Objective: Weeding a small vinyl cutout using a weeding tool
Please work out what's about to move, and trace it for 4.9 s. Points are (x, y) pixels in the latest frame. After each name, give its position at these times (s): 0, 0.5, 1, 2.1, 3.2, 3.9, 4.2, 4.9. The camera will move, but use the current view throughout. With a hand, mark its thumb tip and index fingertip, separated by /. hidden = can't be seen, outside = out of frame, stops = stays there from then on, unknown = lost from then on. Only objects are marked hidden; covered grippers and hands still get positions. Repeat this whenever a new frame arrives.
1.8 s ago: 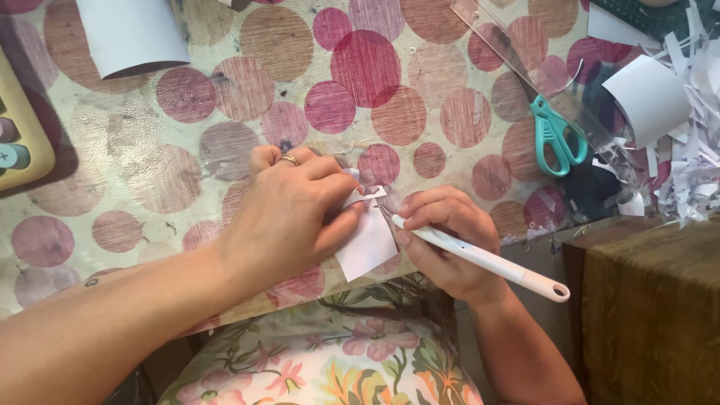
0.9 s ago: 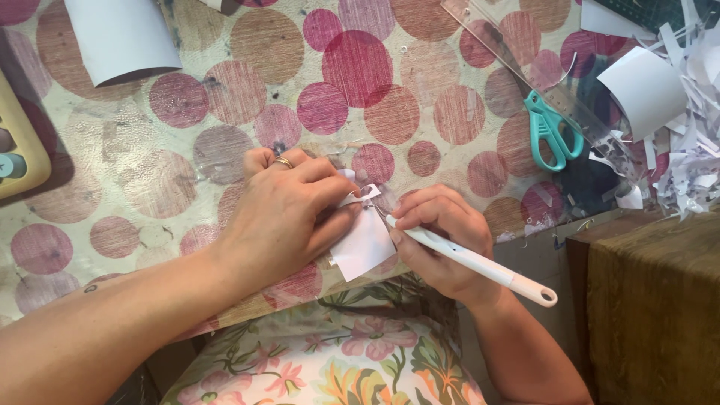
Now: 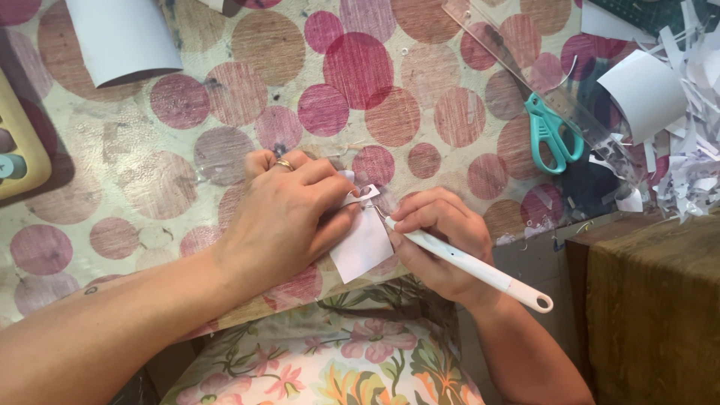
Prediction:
white weeding tool with metal hook: (466, 262) (472, 252) (501, 238) (413, 276) (416, 286) (416, 271) (410, 230) (466, 181)
left hand: (355, 208)/(336, 213) (356, 205)/(353, 207) (356, 208)/(353, 204) (333, 222)/(355, 218) (331, 220)/(355, 214) (332, 220)/(348, 222) (328, 218)/(354, 213) (328, 220)/(352, 216)
right hand: (394, 232)/(405, 231) (397, 228)/(407, 221) (450, 210)/(453, 201) (384, 232)/(379, 230) (387, 235)/(384, 237) (383, 221)/(378, 212) (371, 193)/(383, 191) (396, 209)/(378, 152)

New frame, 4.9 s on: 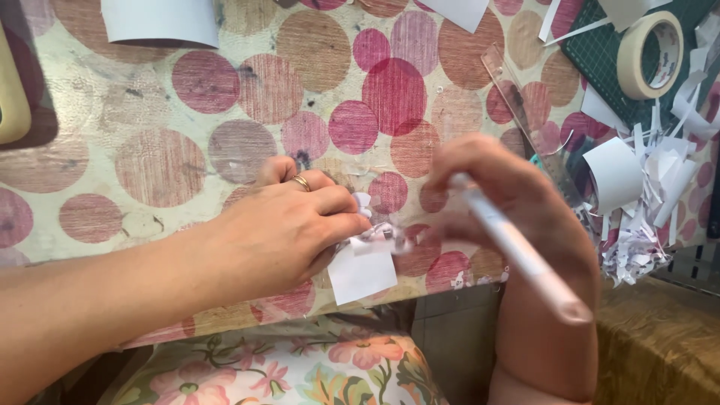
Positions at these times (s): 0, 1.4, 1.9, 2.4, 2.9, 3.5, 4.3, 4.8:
white weeding tool with metal hook: (509, 240) (503, 286) (483, 288) (470, 298) (464, 298) (459, 301) (455, 305) (454, 306)
left hand: (337, 236)/(359, 236) (357, 229)/(358, 230) (358, 246)/(359, 230) (373, 260)/(354, 234) (360, 237)/(348, 228) (359, 244)/(346, 229) (357, 243)/(347, 227) (371, 244)/(365, 220)
right hand: (429, 248)/(426, 191) (439, 270)/(453, 258) (424, 263)/(436, 263) (417, 264)/(436, 271) (409, 266)/(432, 271) (406, 264)/(428, 272) stops

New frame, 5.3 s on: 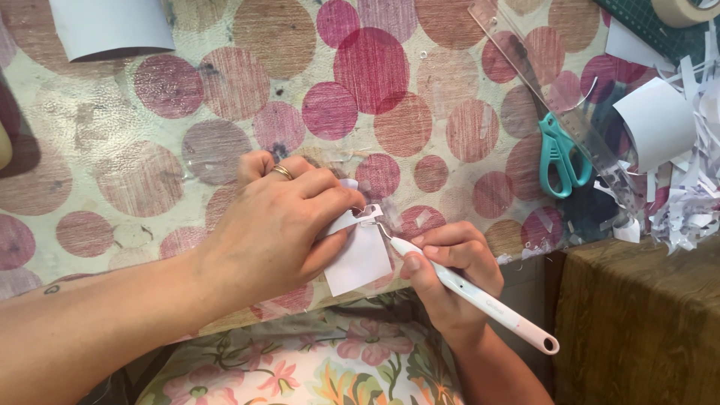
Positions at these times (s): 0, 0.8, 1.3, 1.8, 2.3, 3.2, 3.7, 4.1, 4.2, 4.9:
white weeding tool with metal hook: (468, 291) (406, 261) (405, 273) (398, 266) (396, 265) (406, 283) (411, 291) (413, 292) stops
left hand: (349, 232)/(355, 208) (362, 247)/(349, 211) (339, 271)/(350, 212) (342, 275)/(350, 219) (339, 277)/(337, 237) (326, 286)/(354, 224) (324, 285)/(353, 223) (323, 282)/(353, 224) (324, 282)/(351, 227) (327, 287)/(350, 229)
right hand: (410, 254)/(432, 260) (385, 242)/(373, 226) (390, 246)/(374, 231) (384, 240)/(366, 221) (384, 242)/(365, 223) (389, 254)/(380, 242) (383, 261)/(367, 252) (390, 267)/(370, 255) (391, 266)/(371, 256) (371, 274)/(392, 271)

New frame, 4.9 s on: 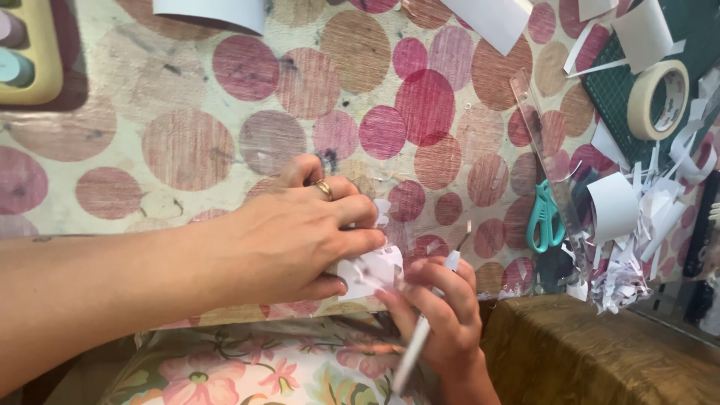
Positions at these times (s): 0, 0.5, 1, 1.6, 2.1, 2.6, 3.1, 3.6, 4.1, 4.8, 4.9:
white weeding tool with metal hook: (428, 315) (415, 322) (403, 321) (396, 312) (395, 314) (398, 318) (401, 322) (409, 328) (413, 331) (414, 318) (416, 317)
right hand: (382, 291)/(407, 292) (400, 270)/(389, 272) (375, 264)/(375, 257) (376, 267)/(372, 258) (377, 270)/(373, 265) (381, 275)/(375, 270) (381, 277)/(379, 274) (386, 283)/(385, 274) (407, 279)/(401, 269) (400, 266)/(397, 258) (400, 263)/(401, 256)

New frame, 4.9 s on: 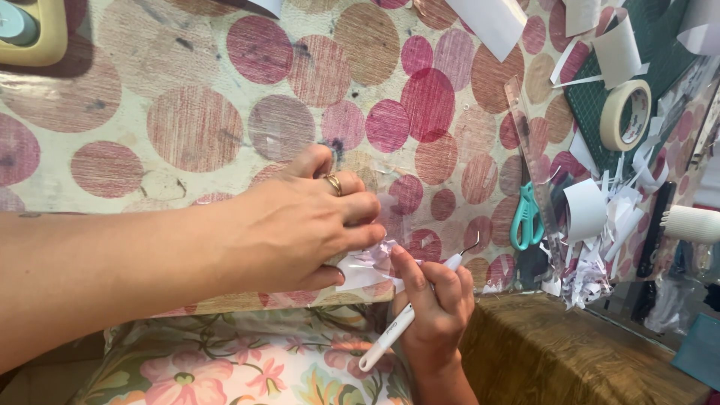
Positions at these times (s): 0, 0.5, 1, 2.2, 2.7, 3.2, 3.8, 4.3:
white weeding tool with metal hook: (415, 306) (415, 302) (415, 298) (416, 301) (440, 334) (484, 296) (478, 279) (474, 279)
left hand: (334, 282)/(373, 232) (329, 263)/(378, 237) (335, 271)/(370, 233) (336, 274)/(373, 229) (334, 274)/(361, 235) (335, 276)/(372, 229) (337, 277)/(375, 229) (337, 270)/(372, 235)
right hand: (399, 254)/(401, 247) (411, 254)/(399, 243) (416, 256)/(399, 242) (407, 254)/(400, 244) (414, 297)/(417, 274) (433, 264)/(447, 259) (425, 251)/(442, 265) (423, 253)/(436, 265)

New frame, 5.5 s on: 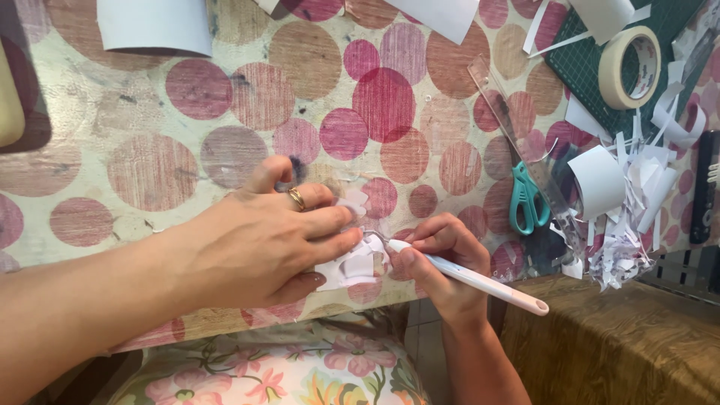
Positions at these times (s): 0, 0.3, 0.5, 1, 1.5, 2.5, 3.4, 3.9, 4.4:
white weeding tool with metal hook: (461, 275) (468, 269) (467, 270) (478, 285) (463, 281) (461, 289) (467, 271) (461, 272) (458, 274)
left hand: (307, 274)/(351, 233) (305, 278)/(348, 231) (305, 278)/(347, 232) (306, 280)/(346, 235) (305, 276)/(347, 233) (303, 279)/(345, 234) (311, 275)/(346, 232) (315, 276)/(347, 234) (315, 244)/(350, 230)
right hand: (405, 249)/(423, 258) (412, 247)/(427, 253) (412, 249)/(429, 253) (416, 261)/(432, 254) (402, 256)/(416, 253) (404, 257)/(419, 246) (411, 248)/(419, 244) (401, 248)/(414, 246) (398, 248)/(413, 249)

